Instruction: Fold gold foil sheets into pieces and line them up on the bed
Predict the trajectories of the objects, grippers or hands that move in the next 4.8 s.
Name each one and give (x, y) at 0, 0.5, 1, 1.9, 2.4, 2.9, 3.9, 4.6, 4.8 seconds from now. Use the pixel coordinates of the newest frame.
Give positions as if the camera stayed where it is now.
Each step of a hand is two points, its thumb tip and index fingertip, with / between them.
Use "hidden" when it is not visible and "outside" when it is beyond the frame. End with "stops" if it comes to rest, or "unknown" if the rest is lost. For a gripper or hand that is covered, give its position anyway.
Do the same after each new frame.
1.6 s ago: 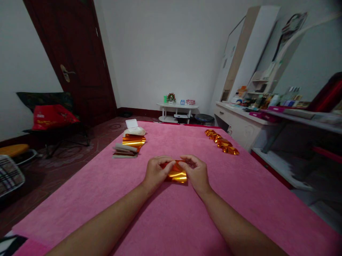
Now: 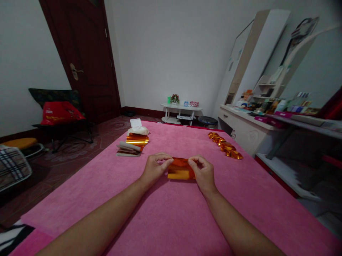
gold foil sheet with grey backing: (181, 169) (181, 169) (181, 169) (180, 173) (181, 171) (181, 165) (181, 173) (182, 178) (182, 179)
left hand: (173, 159)/(174, 162) (172, 158)/(172, 160) (172, 158)/(171, 160) (179, 165)/(176, 162) stops
right hand: (191, 160)/(189, 163) (191, 159)/(189, 162) (191, 159)/(190, 162) (188, 163)/(186, 166) (187, 162)/(187, 162) (189, 163)/(188, 166) (191, 168)/(193, 166) (192, 174)/(187, 174) (191, 173)/(189, 176)

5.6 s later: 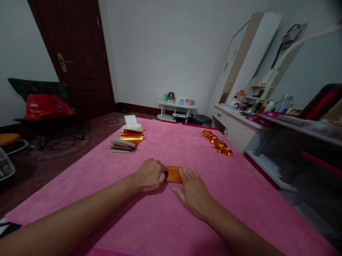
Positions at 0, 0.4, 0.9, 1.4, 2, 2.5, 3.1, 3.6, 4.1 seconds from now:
gold foil sheet with grey backing: (174, 174) (173, 173) (174, 173) (175, 172) (173, 174) (182, 164) (174, 169) (166, 161) (172, 173)
right hand: (175, 187)/(180, 169) (175, 187)/(180, 169) (158, 190)/(170, 166) (181, 155)/(183, 161) (175, 164)/(177, 169) (190, 155)/(190, 161) (178, 162)/(175, 161) (188, 156)/(191, 164) (178, 164)/(179, 169)

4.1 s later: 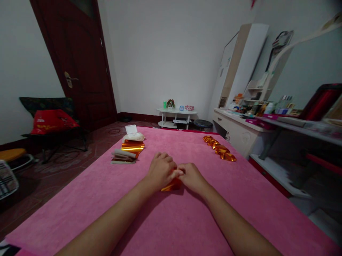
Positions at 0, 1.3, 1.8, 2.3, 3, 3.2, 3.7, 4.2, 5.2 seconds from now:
gold foil sheet with grey backing: (173, 184) (177, 180) (159, 162) (168, 161) (173, 159) (173, 162) (176, 162) (174, 160) (170, 178)
left hand: (180, 170)/(174, 169) (171, 166)/(172, 169) (155, 155)/(155, 157) unknown
right hand: (179, 174)/(180, 179) (180, 171)/(180, 173) (190, 167)/(194, 173) (178, 163)/(177, 161) (180, 165)/(178, 161) (187, 158)/(181, 158) (180, 166)/(180, 160) (189, 161)/(180, 161) (185, 159)/(179, 160)

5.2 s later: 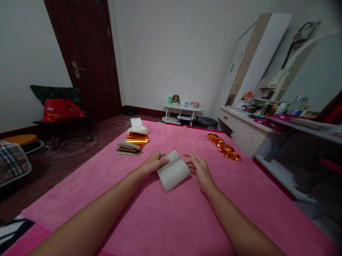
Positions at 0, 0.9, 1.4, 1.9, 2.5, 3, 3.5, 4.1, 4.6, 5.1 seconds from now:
gold foil sheet with grey backing: (174, 171) (178, 160) (178, 160) (177, 174) (175, 176) (174, 171) (177, 170) (176, 171) (175, 170) (177, 160)
left hand: (172, 159)/(169, 161) (169, 160)/(175, 153) (174, 155)/(174, 145) (171, 169)/(173, 156) (165, 173)/(174, 175) (161, 181)/(172, 172) (169, 173)/(170, 175) (170, 172)/(164, 171) (169, 175)/(165, 163) (174, 159)/(174, 160)
right hand: (190, 154)/(184, 155) (186, 163)/(184, 155) (187, 160)/(185, 162) (186, 173)/(187, 177) (188, 179)/(179, 179) (184, 174)/(181, 178) (183, 173)/(187, 179) (183, 172)/(188, 175) (183, 173)/(184, 170) (186, 163)/(189, 158)

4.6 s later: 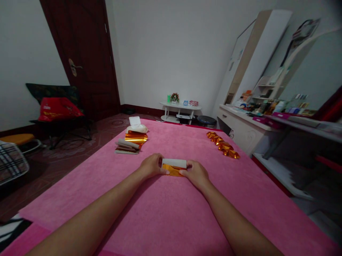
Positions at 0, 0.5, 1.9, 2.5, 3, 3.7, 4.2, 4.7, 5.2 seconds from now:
gold foil sheet with grey backing: (174, 168) (176, 158) (176, 155) (177, 156) stops
left hand: (168, 173)/(164, 162) (173, 158)/(173, 159) (170, 154)/(174, 159) (173, 158)/(173, 159) (174, 161)/(173, 160) (172, 158)/(171, 160) stops
right hand: (182, 171)/(183, 168) (185, 161)/(188, 157) (189, 158)/(184, 159) (190, 159)/(190, 161) stops

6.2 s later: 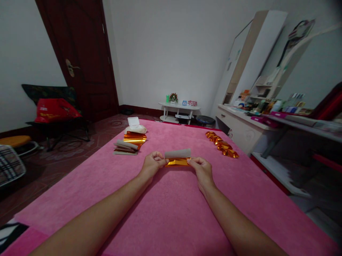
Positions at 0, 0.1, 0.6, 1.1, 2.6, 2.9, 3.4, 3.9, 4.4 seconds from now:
gold foil sheet with grey backing: (178, 158) (178, 158) (178, 158) (176, 165) (178, 164) (178, 165) (180, 167) (176, 165) (176, 166)
left hand: (171, 160)/(163, 160) (171, 160)/(162, 159) (171, 161)/(162, 159) (166, 167)/(166, 163) (174, 170)/(177, 171) (175, 170)/(178, 170) (174, 170)/(179, 169) (171, 171)/(178, 173) (169, 167)/(173, 167)
right hand: (189, 159)/(190, 163) (189, 159)/(191, 163) (189, 159)/(193, 159) (188, 166)/(189, 166) (179, 167)/(182, 168) (179, 170)/(182, 167) (192, 168)/(186, 167) (185, 175)/(180, 171) (185, 175)/(181, 171)

